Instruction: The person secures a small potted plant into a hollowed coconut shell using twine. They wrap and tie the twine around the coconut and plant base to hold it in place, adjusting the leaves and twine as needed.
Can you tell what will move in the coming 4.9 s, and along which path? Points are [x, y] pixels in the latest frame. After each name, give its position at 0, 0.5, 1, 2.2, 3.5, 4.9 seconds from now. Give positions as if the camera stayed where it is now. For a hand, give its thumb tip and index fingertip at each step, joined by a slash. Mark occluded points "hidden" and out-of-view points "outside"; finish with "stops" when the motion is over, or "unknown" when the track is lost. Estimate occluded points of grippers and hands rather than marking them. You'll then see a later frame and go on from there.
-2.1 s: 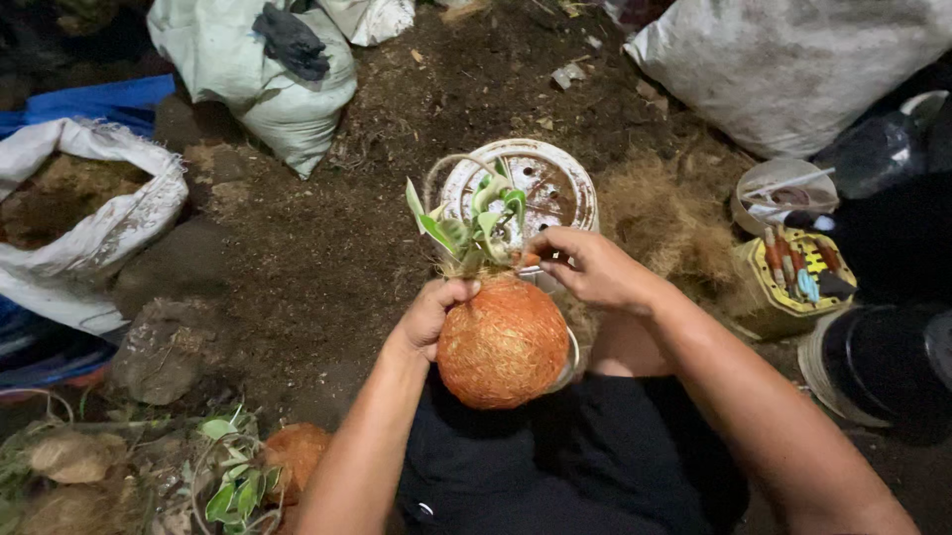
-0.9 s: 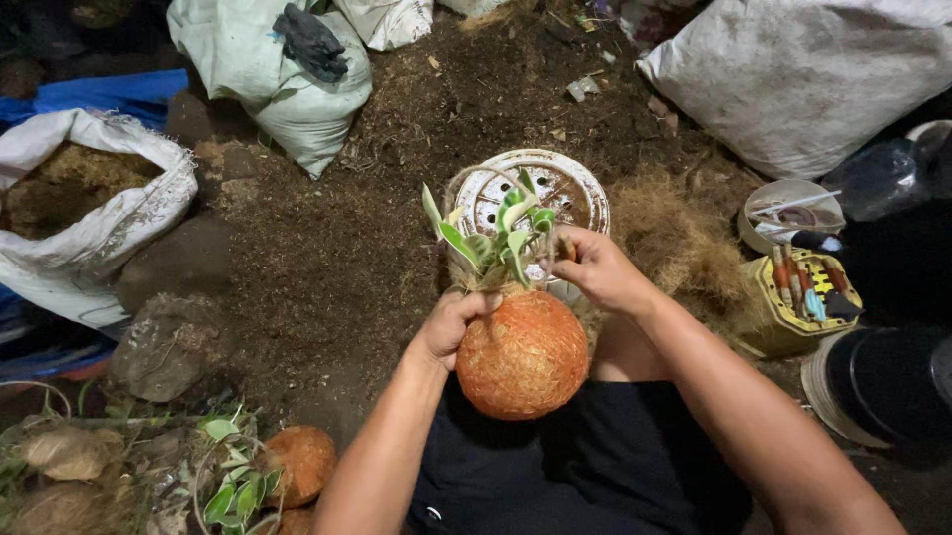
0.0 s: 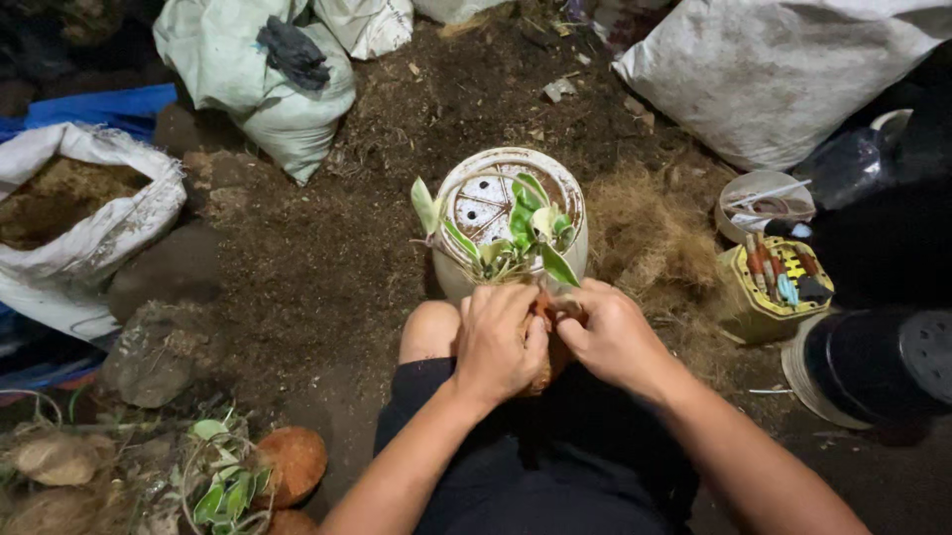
wooden stick wound with orange thread: [547, 308] [563, 312] [556, 288] [537, 279] [539, 284] [554, 239]
left hand: [538, 320]/[535, 290] [532, 310]/[531, 309] [533, 309]/[529, 305] [533, 313]/[526, 307] [530, 318]/[524, 312] [513, 307]/[516, 290]
right hand: [567, 322]/[551, 306] [565, 327]/[558, 303] [548, 293]/[546, 269] [543, 280]/[546, 260] [549, 283]/[545, 250] [536, 258]/[536, 256]

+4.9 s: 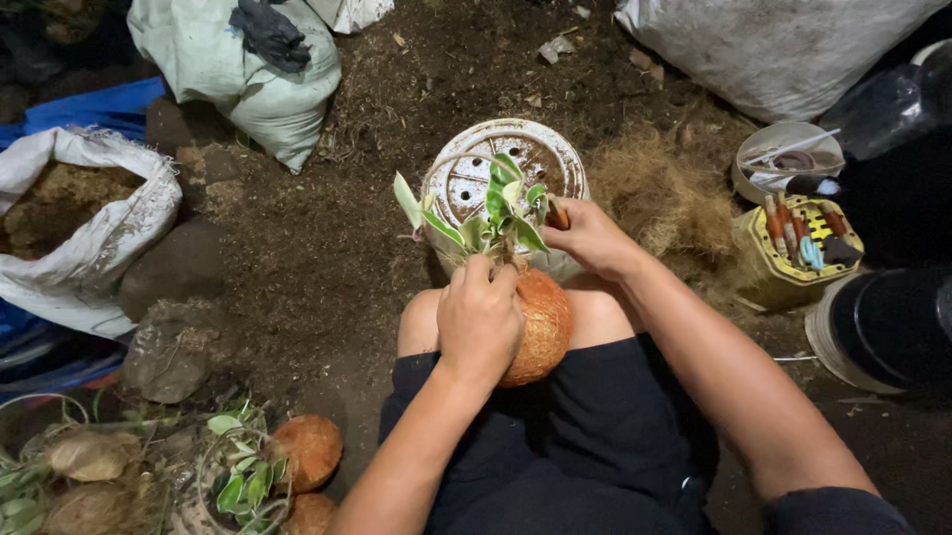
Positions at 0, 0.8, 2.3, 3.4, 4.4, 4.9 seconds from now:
wooden stick wound with orange thread: [556, 214] [556, 252] [518, 415] [536, 263] [545, 262] [549, 244]
left hand: [511, 291]/[513, 273] [531, 302]/[513, 259] [520, 302]/[518, 271] [502, 301]/[513, 276] stops
right hand: [538, 235]/[539, 233] [542, 264]/[554, 261] [520, 406]/[515, 387] [542, 270]/[545, 253] [546, 261]/[537, 233] [536, 242]/[538, 240]

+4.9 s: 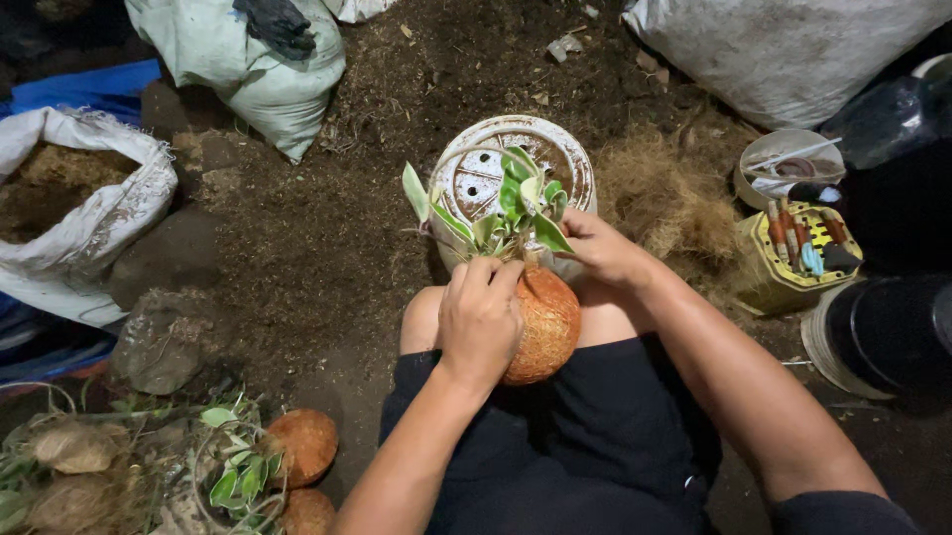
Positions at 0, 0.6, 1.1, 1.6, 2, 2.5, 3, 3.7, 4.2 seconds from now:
wooden stick wound with orange thread: [554, 241] [557, 221] [565, 240] [573, 261] [579, 278] [618, 406] [546, 420] [558, 394] [562, 385]
left hand: [510, 292]/[519, 264] [505, 292]/[515, 272] [514, 291]/[526, 263] [536, 303]/[530, 257] [561, 310]/[529, 258] [545, 306]/[534, 260] [504, 310]/[499, 291] [510, 289]/[512, 277] [491, 286]/[496, 274]
right hand: [541, 239]/[542, 237] [549, 232]/[541, 227] [518, 217]/[516, 219] [514, 241]/[510, 231] [590, 281]/[589, 269] [605, 398]/[581, 381] [534, 402]/[515, 386] [530, 376]/[528, 362] [539, 369]/[539, 349]

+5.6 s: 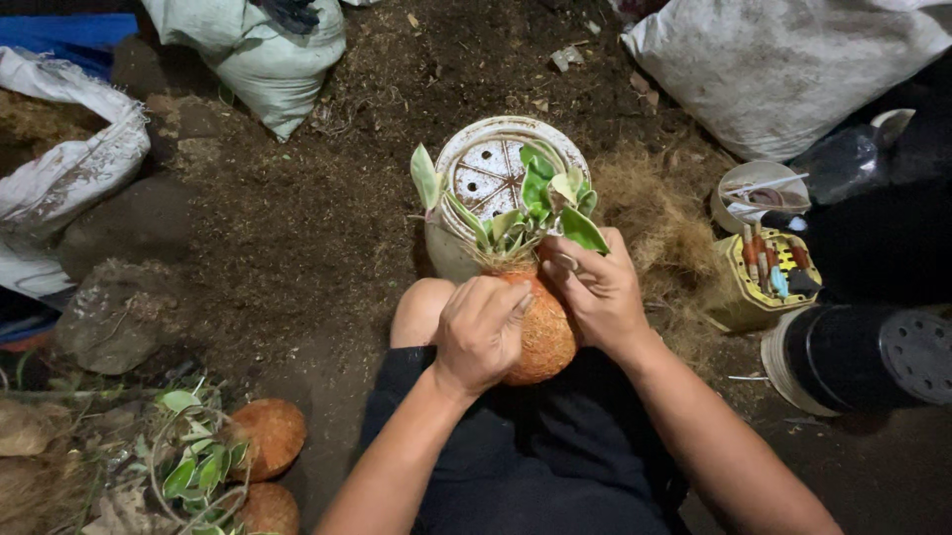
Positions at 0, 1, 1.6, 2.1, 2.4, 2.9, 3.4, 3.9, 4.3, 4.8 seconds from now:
orange coconut-fibre ball with variegated plant and twine loop: [533, 327] [539, 331] [540, 327] [538, 324] [541, 322] [542, 320] [543, 318] [546, 308] [534, 307] [544, 314]
wooden stick wound with orange thread: [555, 256] [563, 250] [553, 249] [562, 237] [567, 230] [575, 220] [562, 230] [552, 238] [623, 307] [534, 496]
left hand: [527, 296]/[527, 284] [533, 281]/[538, 268] [527, 284]/[540, 264] [519, 279]/[524, 263] [520, 279]/[527, 259] [508, 285]/[530, 260] [504, 296]/[530, 268] [556, 327]/[555, 277] [547, 317]/[537, 278] [541, 329]/[521, 287]
right hand: [554, 268]/[552, 244] [556, 255]/[563, 240] [554, 253]/[541, 236] [547, 256]/[541, 218] [540, 255]/[527, 233] [558, 237]/[560, 233] [538, 217]/[530, 207] [549, 253]/[544, 245] [634, 315]/[619, 310] [530, 473]/[512, 437]

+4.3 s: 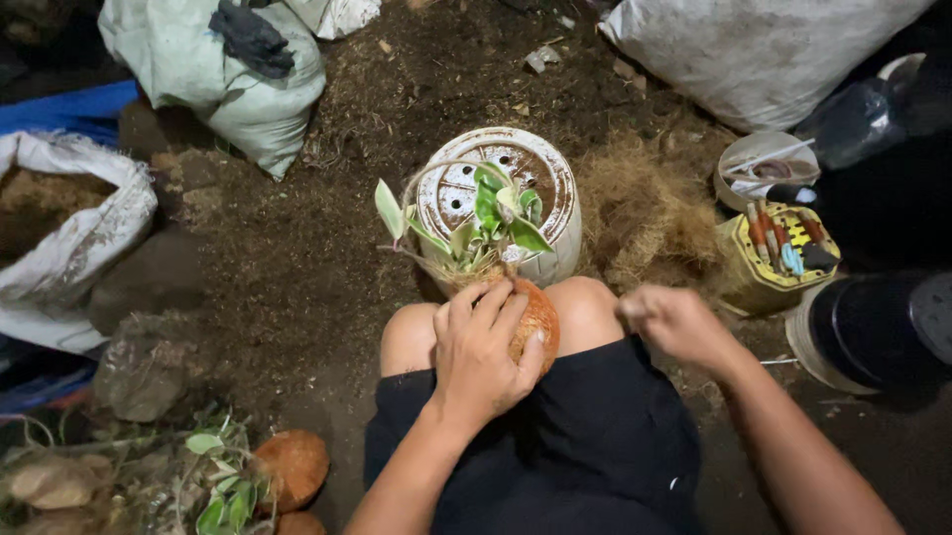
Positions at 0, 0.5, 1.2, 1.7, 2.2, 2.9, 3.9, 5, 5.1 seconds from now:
orange coconut-fibre ball with variegated plant and twine loop: [522, 327] [533, 333] [548, 342] [549, 351] [535, 353] [512, 357] [494, 368] [530, 347] [531, 350]
wooden stick wound with orange thread: [626, 309] [529, 526] [377, 337] [392, 300] [476, 375] [492, 314] [475, 281] [457, 282] [461, 272]
left hand: [536, 336]/[522, 297] [532, 347]/[507, 308] [505, 297]/[499, 280] [525, 311]/[511, 290] [522, 325]/[469, 278] [481, 296]/[487, 282] [457, 256]/[471, 256] [481, 290]/[485, 276] [494, 271]/[480, 281]
right hand: [638, 316]/[622, 312] [524, 502]/[502, 467] [396, 350]/[383, 336] [401, 319]/[393, 304] [472, 380]/[443, 370] [513, 345]/[508, 317] [497, 364]/[501, 328] [532, 336]/[563, 274] [533, 339]/[562, 275]

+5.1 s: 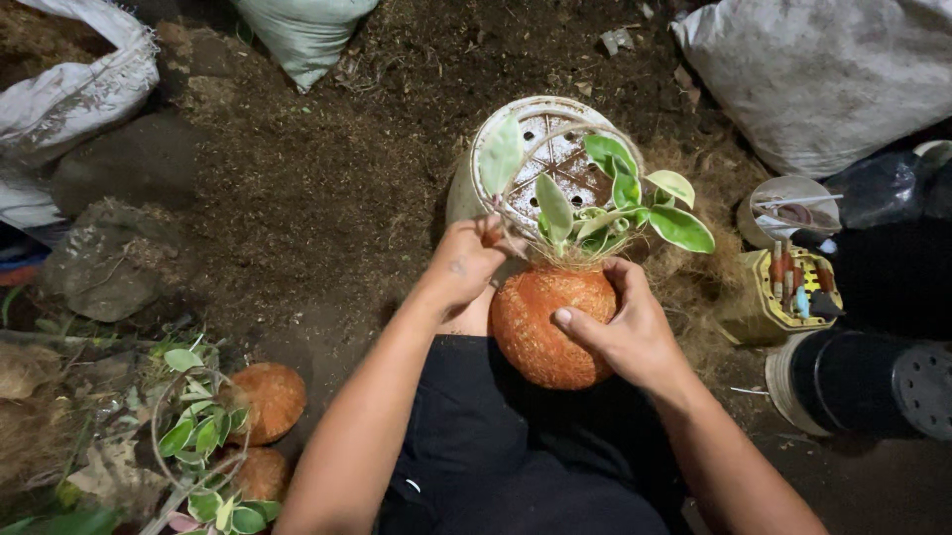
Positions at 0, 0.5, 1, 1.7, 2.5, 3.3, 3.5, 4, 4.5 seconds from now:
orange coconut-fibre ball with variegated plant and twine loop: [552, 324] [553, 328] [542, 340] [542, 325] [537, 324] [523, 310] [517, 307] [517, 308] [555, 330]
wooden stick wound with orange thread: [491, 232] [491, 249] hidden hidden [509, 332] [551, 319] [563, 314] [640, 294] [608, 296]
left hand: [525, 238]/[507, 245] [512, 256]/[511, 255] [500, 266]/[515, 250] [484, 295]/[494, 276] [500, 338]/[509, 294] [548, 351]/[557, 271] [558, 359]/[557, 279] [597, 349]/[564, 280] [562, 320]/[566, 298]
right hand: [561, 313]/[597, 257] [562, 314]/[597, 260] [548, 339]/[595, 275] [543, 322]/[592, 267] [534, 317]/[578, 266] [546, 343]/[553, 305] [557, 336]/[563, 317] [634, 298]/[622, 284] [611, 302]/[609, 290]

